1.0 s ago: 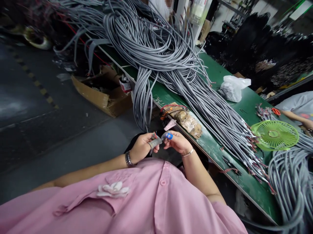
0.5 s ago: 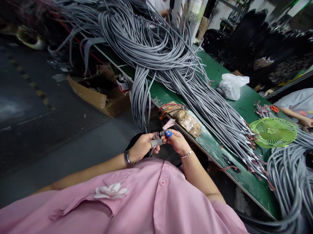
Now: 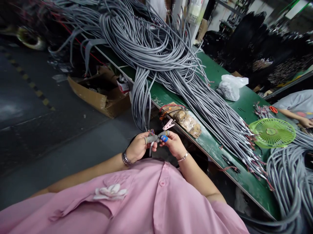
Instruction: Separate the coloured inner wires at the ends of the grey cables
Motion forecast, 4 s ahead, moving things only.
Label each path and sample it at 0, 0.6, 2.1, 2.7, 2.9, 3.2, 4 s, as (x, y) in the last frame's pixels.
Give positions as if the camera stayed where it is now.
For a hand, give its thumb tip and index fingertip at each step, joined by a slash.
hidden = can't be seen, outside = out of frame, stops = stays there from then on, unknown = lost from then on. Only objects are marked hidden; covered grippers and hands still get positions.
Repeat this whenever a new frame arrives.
left hand: (156, 138)/(157, 140) (156, 138)/(156, 139) (161, 137)/(160, 138) (158, 137)/(158, 139) (157, 137)/(157, 139) (158, 138)/(159, 137) (160, 136)/(160, 133)
right hand: (161, 138)/(161, 138) (175, 127)/(167, 130) (176, 120)/(169, 126) (176, 126)/(168, 130) (166, 137)/(164, 136) (164, 135)/(165, 136) (173, 121)/(169, 125)

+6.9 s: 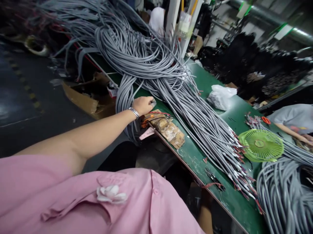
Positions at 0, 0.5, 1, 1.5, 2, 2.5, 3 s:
purple flip-top water bottle: hidden outside (221, 187) (206, 152) (199, 148) (196, 149) (199, 151)

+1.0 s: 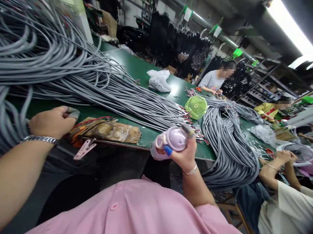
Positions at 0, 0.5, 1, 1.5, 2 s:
purple flip-top water bottle: (169, 143) (154, 128) (150, 128) (146, 131) (149, 131)
right hand: (165, 147)/(182, 125) (153, 132)/(165, 111) (148, 130)/(167, 111) (144, 135)/(160, 112) (149, 134)/(162, 114)

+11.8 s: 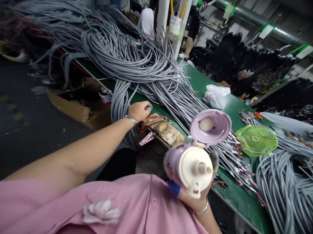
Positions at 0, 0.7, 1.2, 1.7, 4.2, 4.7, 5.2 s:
purple flip-top water bottle: hidden (206, 145) (206, 150) (195, 146) hidden hidden hidden

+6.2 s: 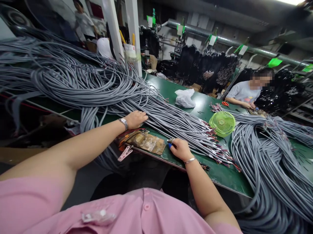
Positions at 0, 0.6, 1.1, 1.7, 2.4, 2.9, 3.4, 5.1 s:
bunch of grey cables: hidden hidden hidden (152, 119) (168, 130) (111, 97) (90, 134) (113, 206)
left hand: (141, 124)/(146, 120) (142, 124)/(146, 122) (141, 124)/(145, 122) (137, 113)/(140, 109) (158, 132)/(158, 131) (123, 110)/(114, 112) (92, 151)/(88, 153) unknown
right hand: (171, 145)/(169, 144) (172, 145)/(170, 142) (174, 144)/(171, 137) (171, 148)/(168, 145) (177, 139)/(179, 133) (171, 145)/(168, 141) (145, 154)/(150, 153) (85, 218)/(87, 214)

